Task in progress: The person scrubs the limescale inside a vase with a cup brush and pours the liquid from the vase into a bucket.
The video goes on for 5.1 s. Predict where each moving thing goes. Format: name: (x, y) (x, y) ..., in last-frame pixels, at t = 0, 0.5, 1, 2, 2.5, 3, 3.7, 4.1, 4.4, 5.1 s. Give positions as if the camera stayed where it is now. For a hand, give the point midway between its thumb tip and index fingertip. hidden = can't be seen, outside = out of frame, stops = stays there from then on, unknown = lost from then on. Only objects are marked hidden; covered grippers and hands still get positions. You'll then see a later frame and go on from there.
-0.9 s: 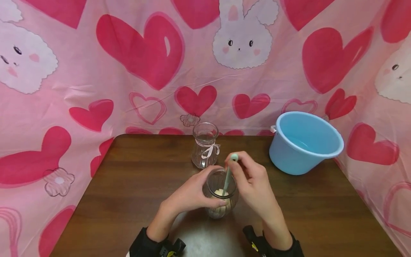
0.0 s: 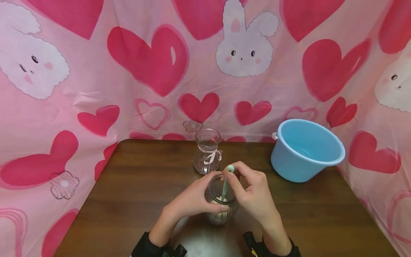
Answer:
green-handled sponge cup brush: (225, 188) (237, 188) (234, 187) (244, 182) (221, 186) (229, 184) (234, 181) (224, 188) (236, 181) (240, 181)
right hand: (223, 175) (245, 170) (238, 172) (257, 167) (218, 174) (230, 172) (239, 169) (222, 177) (239, 171) (241, 169)

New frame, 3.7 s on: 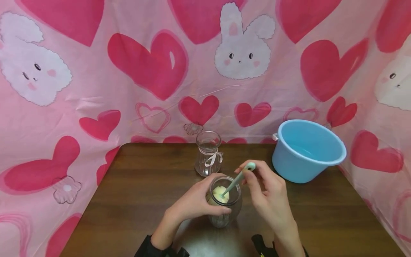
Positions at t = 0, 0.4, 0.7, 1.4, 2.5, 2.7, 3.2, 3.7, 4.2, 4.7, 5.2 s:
green-handled sponge cup brush: (233, 183) (223, 191) (235, 183) (238, 184) (228, 186) (236, 188) (233, 187) (229, 187) (230, 190) (234, 189) (239, 189)
right hand: (238, 172) (221, 180) (237, 173) (239, 172) (223, 167) (232, 166) (229, 163) (225, 167) (228, 174) (234, 175) (241, 173)

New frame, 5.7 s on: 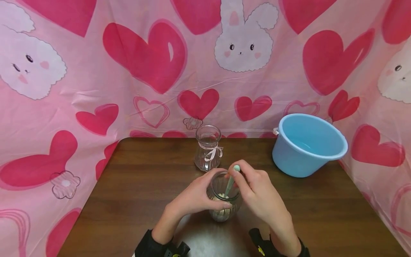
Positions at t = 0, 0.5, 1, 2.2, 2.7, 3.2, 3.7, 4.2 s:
green-handled sponge cup brush: (229, 188) (224, 188) (230, 181) (243, 177) (236, 178) (233, 178) (240, 178) (239, 180)
right hand: (228, 174) (222, 176) (234, 168) (249, 163) (238, 160) (233, 159) (241, 159) (239, 161)

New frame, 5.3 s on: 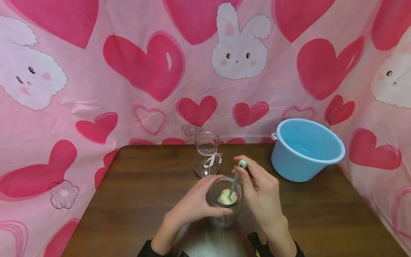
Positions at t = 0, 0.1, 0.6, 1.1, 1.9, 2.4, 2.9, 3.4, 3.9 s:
green-handled sponge cup brush: (234, 185) (240, 184) (232, 189) (229, 189) (227, 193) (227, 194) (232, 191) (229, 192) (222, 193)
right hand: (233, 164) (240, 163) (230, 163) (225, 167) (222, 181) (224, 181) (233, 177) (229, 179) (220, 180)

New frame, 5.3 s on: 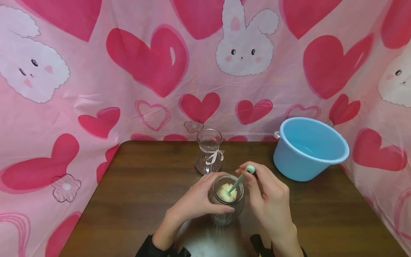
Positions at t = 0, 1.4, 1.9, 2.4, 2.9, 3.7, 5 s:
green-handled sponge cup brush: (236, 184) (245, 182) (258, 181) (263, 185) (234, 181) (227, 185) (233, 184)
right hand: (239, 171) (261, 174) (285, 167) (296, 174) (237, 167) (227, 171) (236, 173)

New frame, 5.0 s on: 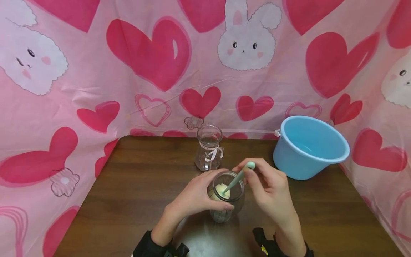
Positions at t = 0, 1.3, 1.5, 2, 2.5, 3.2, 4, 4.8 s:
green-handled sponge cup brush: (234, 182) (235, 185) (228, 185) (237, 183) (244, 186) (241, 184) (233, 182) (232, 183)
right hand: (238, 171) (238, 170) (229, 171) (241, 163) (246, 168) (241, 170) (233, 170) (232, 172)

